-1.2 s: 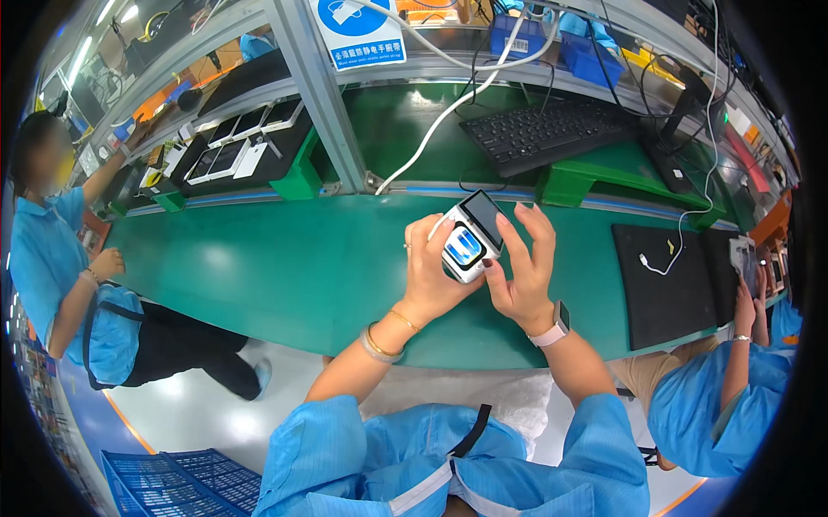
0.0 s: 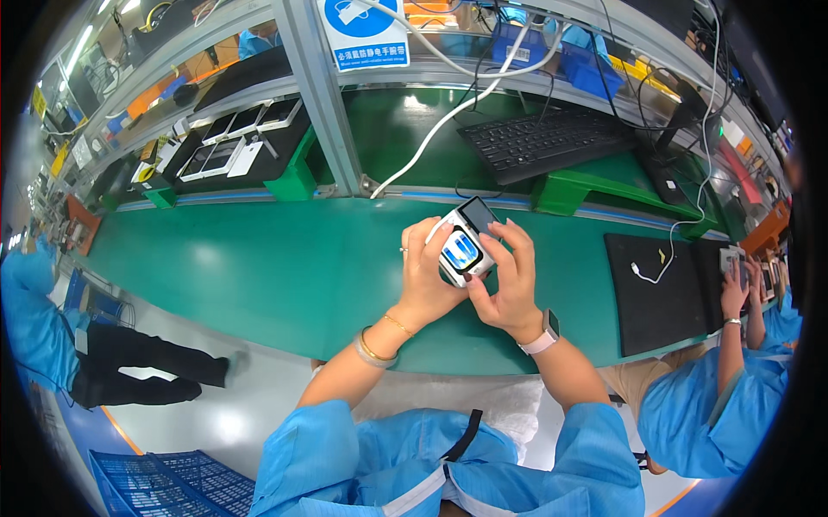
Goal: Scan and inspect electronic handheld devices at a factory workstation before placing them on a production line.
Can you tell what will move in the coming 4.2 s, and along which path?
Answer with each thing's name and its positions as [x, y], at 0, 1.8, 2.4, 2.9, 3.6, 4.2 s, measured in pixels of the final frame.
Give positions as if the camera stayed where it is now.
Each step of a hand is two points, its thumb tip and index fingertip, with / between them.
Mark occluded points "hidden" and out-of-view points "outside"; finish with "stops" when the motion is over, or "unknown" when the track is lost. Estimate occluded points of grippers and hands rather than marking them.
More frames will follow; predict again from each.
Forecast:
white handheld payment terminal: [466, 242] [448, 221] [439, 229] [447, 238] [473, 239] [479, 238]
left hand: [480, 273]/[452, 225] [474, 243]/[426, 188] [412, 209]/[404, 183] [396, 207]/[417, 187] [435, 216]/[446, 196] [319, 217]/[318, 203]
right hand: [471, 279]/[483, 236] [487, 257]/[495, 217] [465, 272]/[478, 203] [464, 284]/[485, 211] [496, 273]/[502, 201] [497, 265]/[502, 205]

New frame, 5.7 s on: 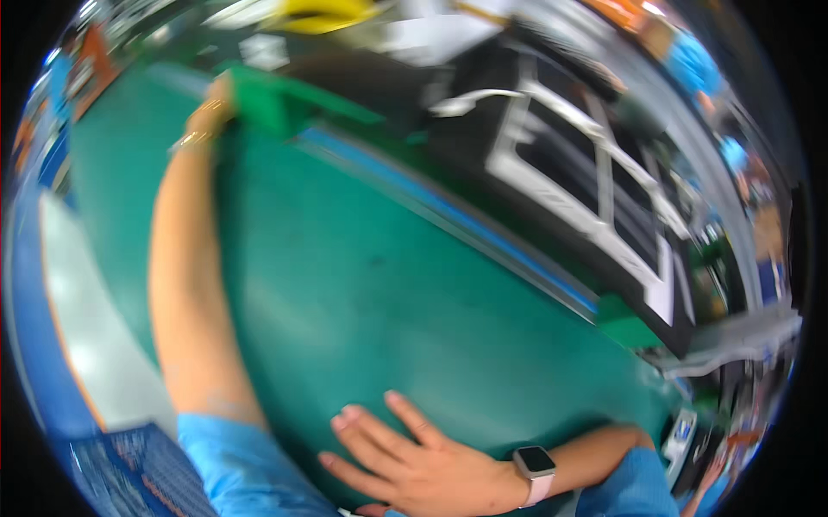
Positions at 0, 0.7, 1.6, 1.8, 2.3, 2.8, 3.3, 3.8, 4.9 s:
black rectangular mat: hidden hidden [193, 151] [178, 176] [158, 215] [208, 261] [216, 306] [227, 255] [337, 501]
white handheld terminal with yellow sticker: hidden hidden [164, 130] [145, 166] [122, 213] [164, 280] [163, 328] [202, 250] outside
white handheld terminal with yellow sticker: hidden hidden [147, 113] [118, 155] [102, 190] [119, 234] [114, 264] [157, 210] [268, 464]
white handheld payment terminal: hidden hidden [134, 103] [101, 153] [89, 175] [96, 213] [92, 229] [130, 191] [186, 384]
left hand: [283, 76]/[271, 75] [177, 89]/[177, 83] [159, 205]/[161, 207] [174, 235]/[176, 233] [131, 310]/[136, 297] [209, 371]/[216, 366] [234, 413]/[222, 392] [130, 296]/[136, 288] [200, 506]/[200, 482]
right hand: [370, 513]/[333, 462] [373, 512]/[323, 484] [362, 483]/[338, 436] [358, 467]/[344, 427] [397, 484]/[394, 458] [417, 464]/[414, 442] [428, 459]/[422, 442] [428, 459]/[420, 443] outside

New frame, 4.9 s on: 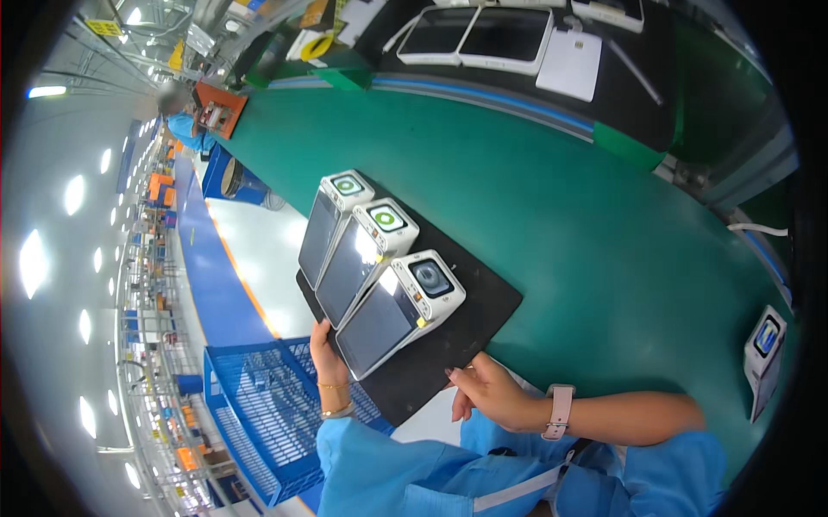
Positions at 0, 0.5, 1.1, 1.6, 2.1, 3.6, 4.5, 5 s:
white handheld payment terminal: [765, 358] [765, 358] [765, 358] [765, 358] [765, 358] [765, 358] [741, 377] [689, 166]
black rectangular mat: [417, 317] [413, 317] [474, 309] [541, 285] [532, 278] stops
white handheld terminal with yellow sticker: [399, 311] [397, 313] [473, 303] [567, 296] stops
white handheld terminal with yellow sticker: [362, 260] [358, 261] [412, 258] [494, 263] stops
white handheld payment terminal: [329, 225] [326, 224] [363, 226] [425, 231] stops
left hand: [323, 317]/[330, 303] [315, 320]/[327, 309] [373, 305]/[394, 302] [469, 333]/[477, 334] [538, 412]/[540, 384] [529, 413]/[537, 393] [541, 414]/[546, 397] [543, 401]/[547, 386]
right hand: [449, 370]/[450, 373] [445, 372]/[448, 382] [554, 323]/[556, 343] [646, 316]/[637, 298] [643, 318]/[639, 291] unknown

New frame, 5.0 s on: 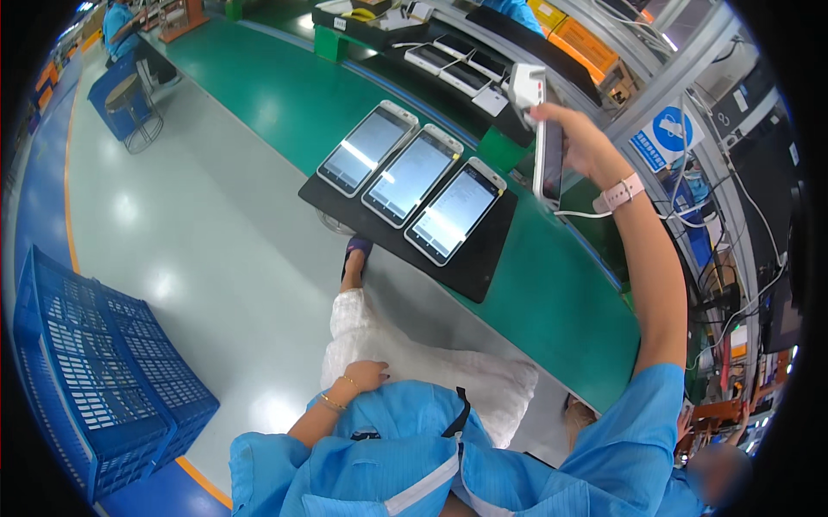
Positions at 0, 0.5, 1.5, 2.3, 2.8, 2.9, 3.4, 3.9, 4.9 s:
white handheld payment terminal: [541, 132] [549, 115] [561, 133] [583, 291] [591, 308] [588, 307] [585, 308] [595, 281] [177, 158]
white handheld terminal with yellow sticker: [455, 211] [455, 211] [455, 211] [455, 211] [455, 211] [457, 200] [469, 217] [257, 286] [51, 227]
left hand: [386, 377]/[386, 367] [385, 372]/[384, 365] [381, 371]/[382, 366] [375, 366]/[375, 364] [456, 224]/[449, 179] [464, 212]/[459, 158] [455, 248]/[479, 177] [273, 312]/[246, 262] [59, 239]/[36, 227]
right hand: [532, 113]/[533, 119] [547, 99]/[538, 107] [562, 122]/[550, 129] [574, 302]/[595, 269] [578, 313]/[598, 290] [576, 313]/[595, 289] [571, 312]/[592, 289] [590, 294]/[605, 264] [183, 188]/[203, 147]

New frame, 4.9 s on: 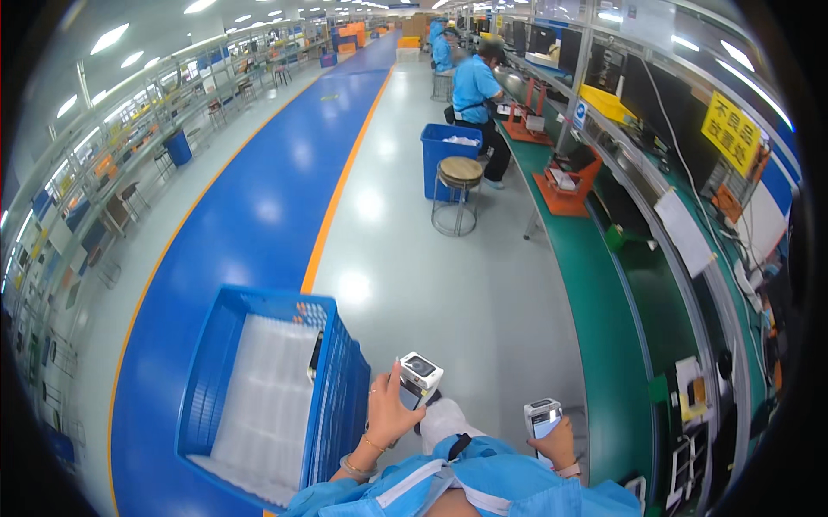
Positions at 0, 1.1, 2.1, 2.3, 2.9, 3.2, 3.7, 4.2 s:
white handheld payment terminal: [545, 427] [457, 192] [434, 117] [435, 113] [442, 87] [448, 85] [448, 80] [446, 65]
white handheld terminal with yellow sticker: [414, 385] [356, 147] [378, 93] [395, 84] [410, 79] [416, 68] [418, 67] [424, 62]
left hand: [421, 409]/[392, 363] [361, 152]/[345, 132] [380, 96]/[379, 87] [396, 87]/[398, 79] [412, 80]/[414, 75] [417, 70]/[423, 65] [418, 68]/[422, 64] [424, 64]/[424, 59]
right hand: [530, 441]/[559, 422] [445, 195]/[465, 192] [427, 120]/[439, 118] [430, 114]/[441, 112] [439, 88]/[446, 87] [443, 85]/[452, 85] [445, 80]/[452, 80] [444, 66]/[450, 65]

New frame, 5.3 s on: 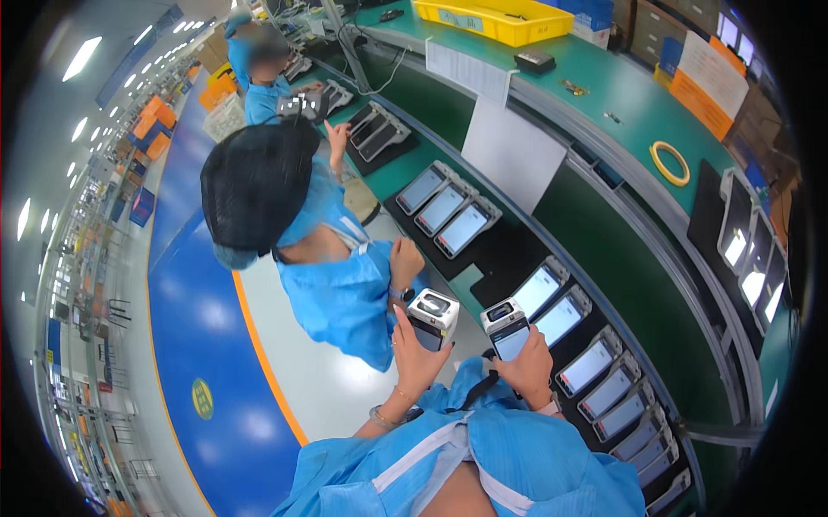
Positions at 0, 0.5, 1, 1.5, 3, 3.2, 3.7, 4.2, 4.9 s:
white handheld payment terminal: [510, 336] [501, 280] [501, 255] [501, 242] [511, 231] stops
white handheld terminal with yellow sticker: [428, 326] [443, 294] [468, 295] [480, 289] [487, 276] stops
left hand: [447, 345]/[397, 306] [462, 295]/[415, 275] [473, 281]/[454, 273] [482, 269]/[461, 272] [494, 254]/[463, 257] [495, 254]/[464, 257] [494, 253]/[461, 259] stops
right hand: [500, 358]/[532, 326] [498, 303]/[519, 266] [500, 275]/[518, 241] [502, 264]/[518, 225] [508, 255]/[528, 213] [509, 255]/[528, 212] [509, 253]/[526, 212] stops

